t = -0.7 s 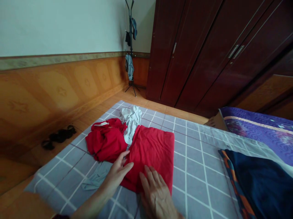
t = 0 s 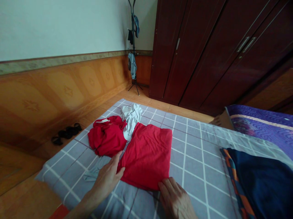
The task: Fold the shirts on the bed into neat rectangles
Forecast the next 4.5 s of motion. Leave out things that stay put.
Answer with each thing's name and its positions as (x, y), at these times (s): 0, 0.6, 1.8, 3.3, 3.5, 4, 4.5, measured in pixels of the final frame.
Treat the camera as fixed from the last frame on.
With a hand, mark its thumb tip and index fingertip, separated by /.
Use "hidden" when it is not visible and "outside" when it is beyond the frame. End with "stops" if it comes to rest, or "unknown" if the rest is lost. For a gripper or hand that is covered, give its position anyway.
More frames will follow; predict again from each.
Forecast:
plain red shirt: (147, 156) (163, 172) stops
left hand: (122, 165)/(123, 151) (140, 149)/(141, 148) (158, 150)/(160, 138) (188, 156)/(186, 152) (192, 168)/(188, 147) (182, 154)/(182, 142) (173, 195)/(177, 170)

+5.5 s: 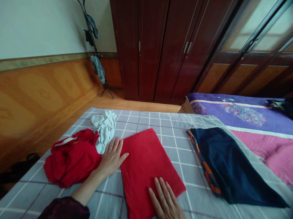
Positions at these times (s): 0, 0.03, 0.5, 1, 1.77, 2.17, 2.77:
plain red shirt: (147, 170) (147, 170) (147, 170) (147, 170) (141, 161) (178, 173) (229, 163)
left hand: (128, 154)/(124, 140) (127, 154)/(123, 140) (147, 205)/(145, 175) (125, 193)/(129, 174) (127, 145)/(124, 143) unknown
right hand: (155, 207)/(148, 190) (160, 206)/(151, 192) (144, 162)/(143, 145) (168, 155)/(169, 150) (176, 184)/(170, 172) (236, 202)/(221, 188) outside/(288, 189)

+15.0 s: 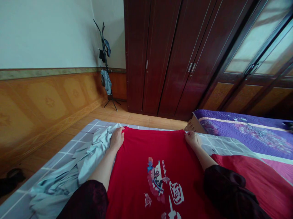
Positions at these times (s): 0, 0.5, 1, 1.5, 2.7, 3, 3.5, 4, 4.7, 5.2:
red T-shirt with white print: (157, 184) (158, 188) (158, 188) (158, 188) (158, 188) (158, 188) (158, 188) (158, 188) (160, 194) (161, 198)
left hand: (123, 133)/(125, 129) (139, 133)/(139, 126) (140, 140)/(137, 132) (139, 140)/(135, 132) (139, 140)/(135, 131) (139, 140)/(135, 132) (185, 216)/(178, 175) (107, 190)/(107, 179) (105, 185)/(105, 177) (116, 185)/(112, 166)
right hand: (185, 134)/(187, 136) (151, 148)/(152, 138) (180, 135)/(185, 130) (176, 143)/(179, 136) (189, 183)/(194, 166) (182, 216)/(180, 184) (185, 199)/(186, 177) (186, 201)/(187, 177) (188, 203)/(186, 178) (190, 199)/(188, 178)

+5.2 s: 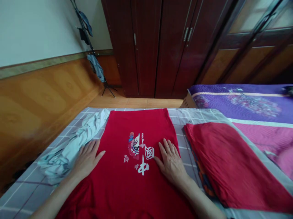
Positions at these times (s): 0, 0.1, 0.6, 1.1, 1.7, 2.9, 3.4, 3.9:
red T-shirt with white print: (135, 157) (135, 157) (132, 159) (132, 159) (133, 162) (133, 162) (133, 162) (132, 170)
left hand: (104, 153)/(101, 141) (100, 158)/(99, 145) (121, 184)/(126, 170) (126, 180)/(131, 170) (125, 180)/(131, 171) (84, 184)/(83, 167) (72, 198)/(75, 181) outside
right hand: (157, 156)/(160, 143) (164, 155)/(166, 142) (173, 182)/(170, 183) (174, 189)/(174, 182) (171, 197)/(172, 185) (171, 169)/(178, 154) (179, 195)/(175, 173) outside/(213, 207)

